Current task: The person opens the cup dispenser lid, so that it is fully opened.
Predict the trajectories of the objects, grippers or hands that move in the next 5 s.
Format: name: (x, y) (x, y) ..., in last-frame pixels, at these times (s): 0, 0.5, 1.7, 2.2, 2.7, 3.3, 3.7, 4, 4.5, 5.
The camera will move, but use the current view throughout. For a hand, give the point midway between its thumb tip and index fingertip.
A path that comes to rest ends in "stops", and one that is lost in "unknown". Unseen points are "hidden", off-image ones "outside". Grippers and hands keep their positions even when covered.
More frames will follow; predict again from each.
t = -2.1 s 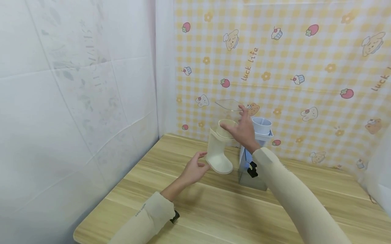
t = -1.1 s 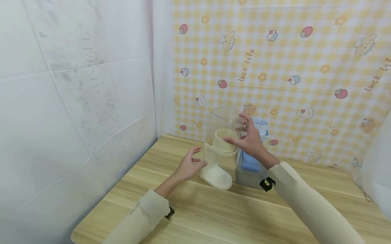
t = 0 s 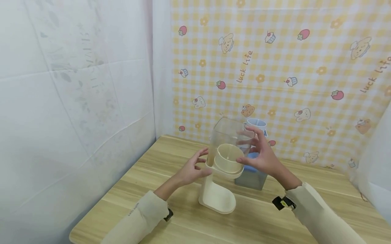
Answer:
left hand: (208, 159) (212, 162) stops

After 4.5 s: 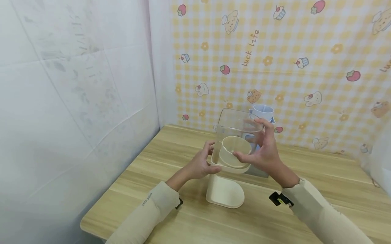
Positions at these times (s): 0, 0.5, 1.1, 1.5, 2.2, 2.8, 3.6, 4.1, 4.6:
clear plastic dispenser lid: (238, 136) (237, 135) (239, 134) (240, 133) (240, 133) (242, 132) (242, 132) (245, 126) (267, 120)
right hand: (243, 136) (243, 134) (245, 130) (248, 129) (247, 136) (247, 130) (248, 132) (251, 125) (272, 120)

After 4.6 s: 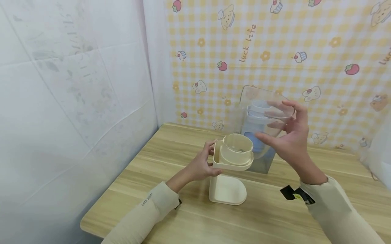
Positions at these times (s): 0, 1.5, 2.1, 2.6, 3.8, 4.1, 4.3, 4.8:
cream cup dispenser stand: (231, 167) (227, 160) (225, 156) (222, 152) (218, 147) (219, 146) stops
clear plastic dispenser lid: (263, 118) (271, 177) (253, 188) (247, 193) (240, 196) (239, 194) (238, 193) (238, 191)
left hand: (220, 154) (215, 148) (213, 144) (209, 140) (204, 135) (211, 133) (214, 133) (214, 130)
right hand: (268, 118) (283, 172) (261, 186) (253, 187) (245, 191) stops

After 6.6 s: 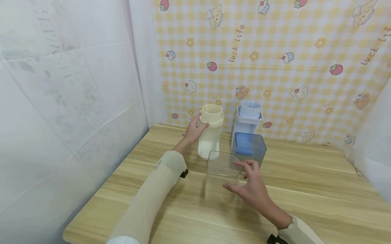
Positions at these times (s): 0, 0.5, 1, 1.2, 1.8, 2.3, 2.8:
cream cup dispenser stand: (210, 131) (211, 128) (212, 125) stops
clear plastic dispenser lid: (223, 176) (222, 172) (221, 167) (220, 165) (217, 159) (215, 154) (213, 152)
right hand: (226, 175) (226, 171) (225, 166) (223, 164) (220, 158) (217, 154) (213, 148)

